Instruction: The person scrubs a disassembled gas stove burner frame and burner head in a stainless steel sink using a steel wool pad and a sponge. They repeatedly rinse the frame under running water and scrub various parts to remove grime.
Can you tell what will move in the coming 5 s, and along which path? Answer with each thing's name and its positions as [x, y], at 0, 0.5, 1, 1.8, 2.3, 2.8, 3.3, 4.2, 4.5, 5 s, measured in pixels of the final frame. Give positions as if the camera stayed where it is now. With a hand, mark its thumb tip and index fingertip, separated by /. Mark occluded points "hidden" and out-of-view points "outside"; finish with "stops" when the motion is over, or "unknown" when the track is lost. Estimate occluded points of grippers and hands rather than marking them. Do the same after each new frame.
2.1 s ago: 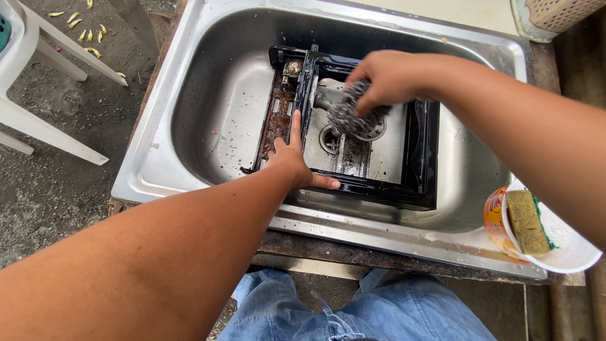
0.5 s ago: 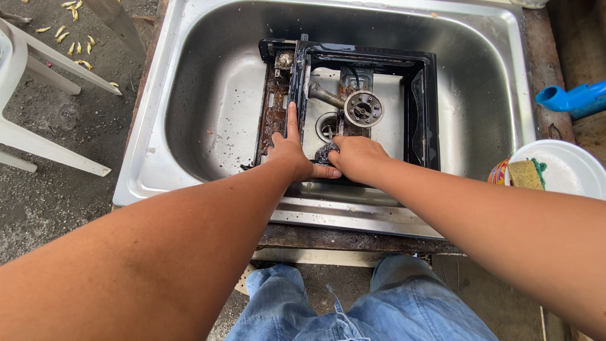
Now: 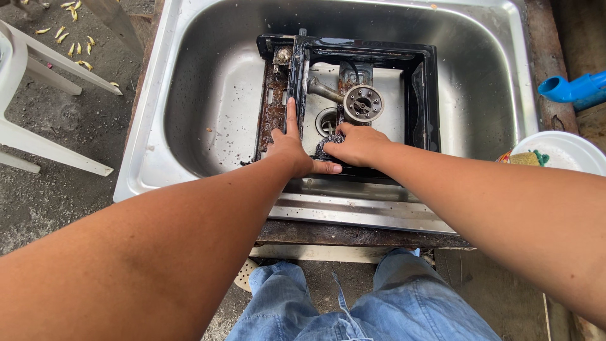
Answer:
steel wool pad: [330, 145] [344, 133] [354, 141] [350, 139] [349, 136] [344, 146] [354, 149] [350, 74] stops
left hand: [339, 172]/[286, 98] [339, 172]/[287, 96] [341, 174]/[286, 97] [340, 173]/[286, 98] [337, 173]/[283, 101] [336, 174]/[282, 99] [340, 170]/[284, 98] [305, 121]/[281, 86] stops
right hand: [328, 151]/[341, 131] [355, 138]/[351, 126] [379, 152]/[355, 139] [348, 145]/[353, 129] [358, 141]/[353, 127] [356, 149]/[350, 141] [371, 150]/[353, 143] [363, 86]/[350, 68] [370, 99]/[346, 79] [375, 88]/[351, 82]

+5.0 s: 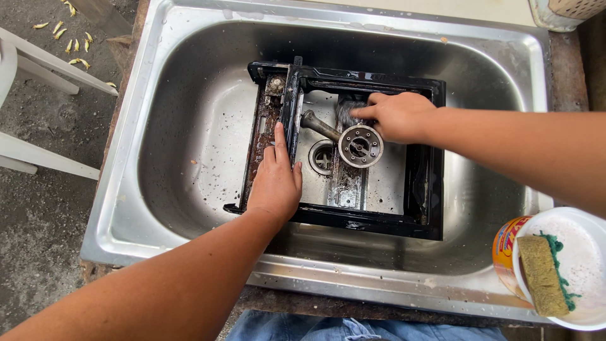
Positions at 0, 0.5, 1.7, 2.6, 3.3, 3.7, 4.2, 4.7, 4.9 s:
steel wool pad: [352, 112] [370, 113] [338, 112] [338, 179] [328, 163] [341, 169] [343, 165] [347, 138] [346, 60]
left hand: [297, 166]/[273, 125] [297, 164]/[275, 123] [299, 176]/[275, 132] [324, 158]/[324, 160] [326, 149]/[311, 149] [333, 148]/[324, 141] [335, 164]/[327, 151] [301, 167]/[271, 148] [297, 169]/[271, 153]
right hand: [376, 128]/[351, 118] [378, 132]/[379, 101] [331, 103]/[314, 96] [334, 223]/[324, 161] [343, 214]/[345, 182] [341, 223]/[347, 208] [341, 223]/[354, 184] [351, 154]/[355, 117] [337, 82]/[327, 43]

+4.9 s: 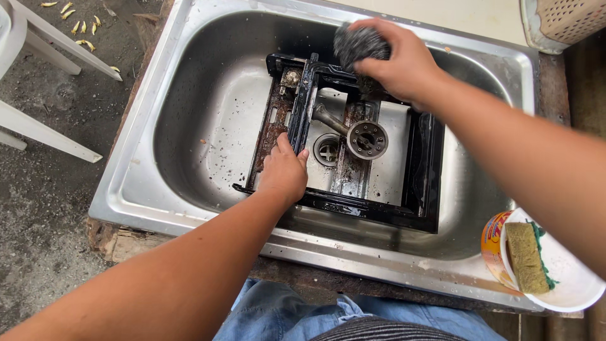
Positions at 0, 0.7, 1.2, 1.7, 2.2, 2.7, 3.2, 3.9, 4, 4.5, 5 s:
black gas stove frame with burner: [350, 142] [350, 142] [346, 145] [360, 155] [311, 150] [301, 113] [336, 113] [369, 139] stops
steel wool pad: [362, 52] [360, 101] [434, 232] [430, 280] [431, 233] stops
yellow and green sponge: [528, 257] [528, 257] [528, 257] [528, 257] [528, 257] [528, 257] [528, 257] [534, 248] [533, 248] [567, 268] [538, 249]
left hand: [306, 153]/[281, 136] [304, 153]/[280, 135] [305, 142]/[296, 151] [299, 126]/[284, 130] [290, 150]/[265, 147] [264, 139]/[237, 145] [356, 164]/[364, 173] [444, 216]/[439, 215] [471, 234]/[463, 233] [511, 263]/[492, 235] [532, 271]/[509, 235]
right hand: [353, 69]/[347, 34] [375, 95]/[344, 92] [427, 237]/[404, 207] [367, 231]/[390, 224] [372, 181]/[340, 209] [381, 139]/[377, 156] [401, 75]/[403, 64] [519, 245]/[533, 230] [519, 252]/[539, 231] [574, 265]/[599, 243] [516, 261]/[540, 225]

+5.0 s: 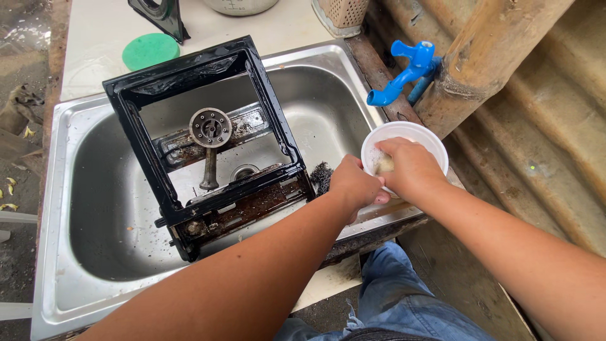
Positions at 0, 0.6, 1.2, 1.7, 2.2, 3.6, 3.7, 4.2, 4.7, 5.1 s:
black gas stove frame with burner: [210, 150] [210, 150] [214, 139] [213, 138] [215, 142] [215, 140] stops
yellow and green sponge: [386, 164] [316, 115] [217, 110] [228, 110] [232, 111] [224, 108] [224, 108] [224, 106] [223, 105] [230, 118]
left hand: [384, 180]/[366, 166] [238, 157]/[257, 174] [215, 167]/[197, 165] [220, 164]/[219, 162] stops
right hand: [381, 180]/[379, 148] [329, 117]/[333, 111] [243, 136]/[242, 128] [248, 131]/[245, 133] [248, 127]/[245, 126] [243, 147]/[237, 127] [246, 147]/[237, 124] [250, 134]/[240, 123] stops

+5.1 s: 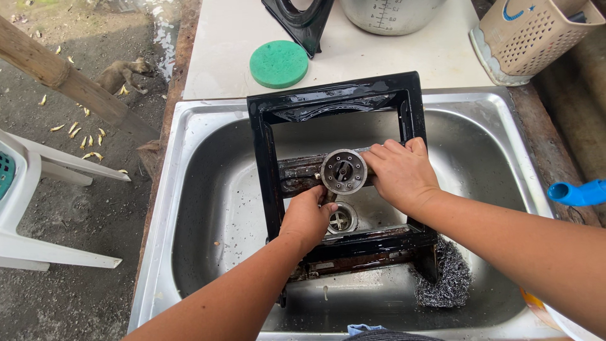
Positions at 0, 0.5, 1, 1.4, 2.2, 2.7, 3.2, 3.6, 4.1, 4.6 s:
black gas stove frame with burner: [342, 181] [342, 182] [346, 183] [346, 186] [350, 188] [354, 199] [362, 206] [362, 199] stops
yellow and green sponge: [377, 173] [382, 197] [372, 217] [362, 142] [303, 125] [266, 217] [266, 149] [346, 125] [415, 246] [338, 294]
left hand: [337, 205]/[330, 195] [336, 206]/[329, 194] [340, 208]/[332, 196] [340, 212]/[333, 199] [271, 191]/[277, 186] [251, 174]/[280, 188] [282, 170]/[291, 197] [282, 173]/[290, 199] [260, 248]/[260, 254] [267, 298]/[265, 310]
right hand: [373, 174]/[364, 161] [395, 204]/[377, 190] [385, 212]/[375, 209] [373, 154]/[372, 134] [302, 121]/[308, 113] [286, 217]/[271, 208] [287, 154]/[259, 145] [381, 132]/[342, 111] [430, 251]/[422, 229] [361, 293]/[345, 280]

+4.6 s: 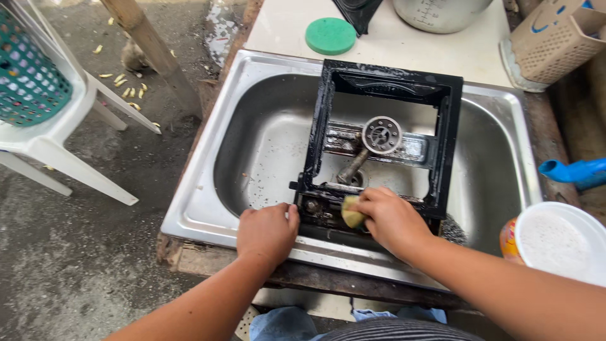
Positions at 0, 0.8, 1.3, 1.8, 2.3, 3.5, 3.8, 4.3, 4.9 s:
black gas stove frame with burner: [379, 152] [379, 152] [379, 152] [384, 156] [386, 157] [379, 179] [381, 179] [391, 184] [395, 183]
yellow and green sponge: [354, 211] [405, 225] [601, 230] [564, 240] [564, 240] [544, 224] [572, 217] [445, 207] [346, 236]
left hand: [294, 207]/[287, 221] [301, 212]/[286, 209] [324, 189]/[307, 198] [322, 168]/[311, 188] [316, 156]/[312, 177] [299, 177]/[296, 185] [299, 178]/[296, 186] [306, 188]/[296, 188] [314, 197]/[295, 201]
right hand: [370, 224]/[358, 212] [424, 230]/[411, 213] outside [514, 215]/[546, 186] [456, 176]/[462, 186] [516, 233]/[543, 207] [556, 221]/[575, 201] [418, 168]/[409, 182] [359, 232]/[353, 223]

